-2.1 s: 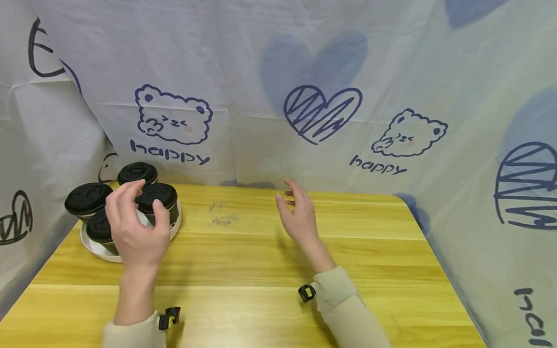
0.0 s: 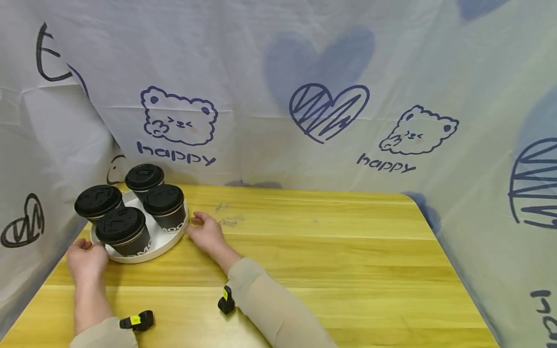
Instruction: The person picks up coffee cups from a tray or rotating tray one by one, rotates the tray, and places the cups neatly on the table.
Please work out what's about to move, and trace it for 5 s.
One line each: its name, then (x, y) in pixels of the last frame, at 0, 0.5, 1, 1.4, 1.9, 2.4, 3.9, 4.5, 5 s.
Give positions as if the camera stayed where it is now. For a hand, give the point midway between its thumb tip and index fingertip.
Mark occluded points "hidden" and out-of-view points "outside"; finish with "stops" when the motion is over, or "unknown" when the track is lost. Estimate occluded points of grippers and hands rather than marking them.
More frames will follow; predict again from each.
white round tray: (139, 228) (139, 229) (146, 227) (161, 224) (185, 221) (210, 220) (273, 218) stops
black lidded coffee cup: (165, 207) (166, 208) (175, 208) (191, 206) (214, 206) (238, 208) (301, 210) stops
black lidded coffee cup: (146, 183) (146, 183) (155, 183) (173, 181) (198, 180) (223, 181) (288, 183) stops
black lidded coffee cup: (100, 206) (100, 207) (110, 205) (130, 201) (157, 196) (184, 194) (252, 192) stops
black lidded coffee cup: (124, 232) (124, 233) (134, 232) (152, 228) (177, 226) (202, 224) (267, 219) stops
left hand: (99, 236) (110, 238) (112, 237) (129, 232) (153, 226) (178, 222) (240, 215) stops
right hand: (191, 218) (186, 220) (193, 222) (206, 221) (226, 221) (247, 223) (308, 221) (311, 206) (306, 208)

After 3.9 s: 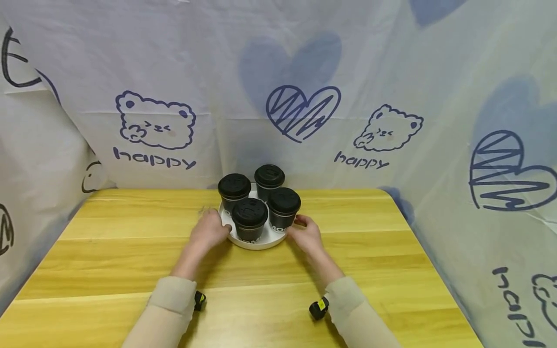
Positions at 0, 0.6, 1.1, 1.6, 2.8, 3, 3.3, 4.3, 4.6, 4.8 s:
black lidded coffee cup: (283, 209) (283, 209) (283, 209) (283, 209) (283, 209) (283, 208) (284, 205) (294, 193) (302, 192) (307, 194)
right hand: (290, 219) (292, 204) (287, 206) (284, 208) (282, 207) (282, 206) (283, 204) (292, 193) (299, 192) (304, 194)

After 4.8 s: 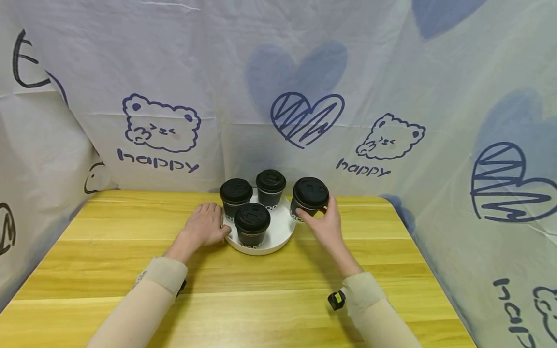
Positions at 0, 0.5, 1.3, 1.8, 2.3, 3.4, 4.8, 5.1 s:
black lidded coffee cup: (309, 199) (316, 204) (328, 207) (339, 207) (350, 206) (373, 211) stops
right hand: (306, 199) (312, 204) (324, 206) (334, 206) (345, 204) (368, 208) unknown

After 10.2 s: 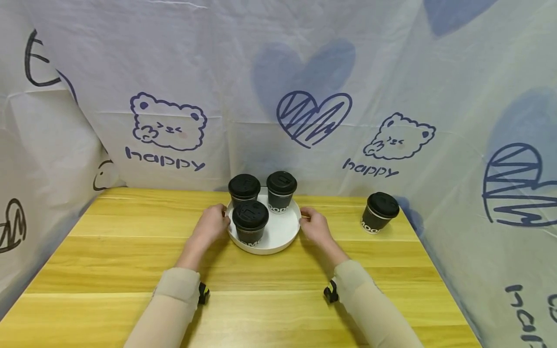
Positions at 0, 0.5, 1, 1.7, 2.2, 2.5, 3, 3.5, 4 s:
black lidded coffee cup: (281, 191) (282, 192) (284, 194) (286, 196) (287, 197) (288, 199) (289, 200) stops
black lidded coffee cup: (245, 192) (246, 191) (248, 190) (250, 188) (251, 188) (252, 188) (254, 188) stops
black lidded coffee cup: (251, 222) (248, 222) (247, 220) (244, 219) (244, 219) (242, 216) (240, 214) stops

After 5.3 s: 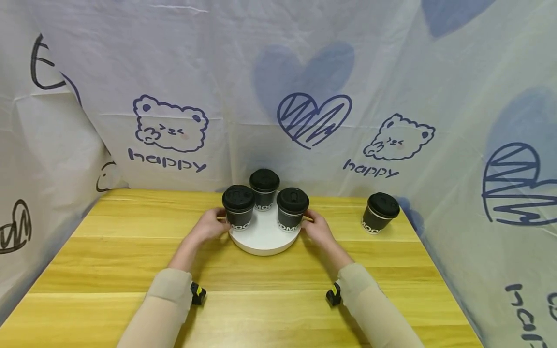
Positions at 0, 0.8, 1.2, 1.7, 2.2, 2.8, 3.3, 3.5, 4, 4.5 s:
right hand: (299, 215) (297, 219) (298, 216) (298, 213) (294, 212) (289, 211) (288, 211) (288, 212) (287, 210) (291, 208)

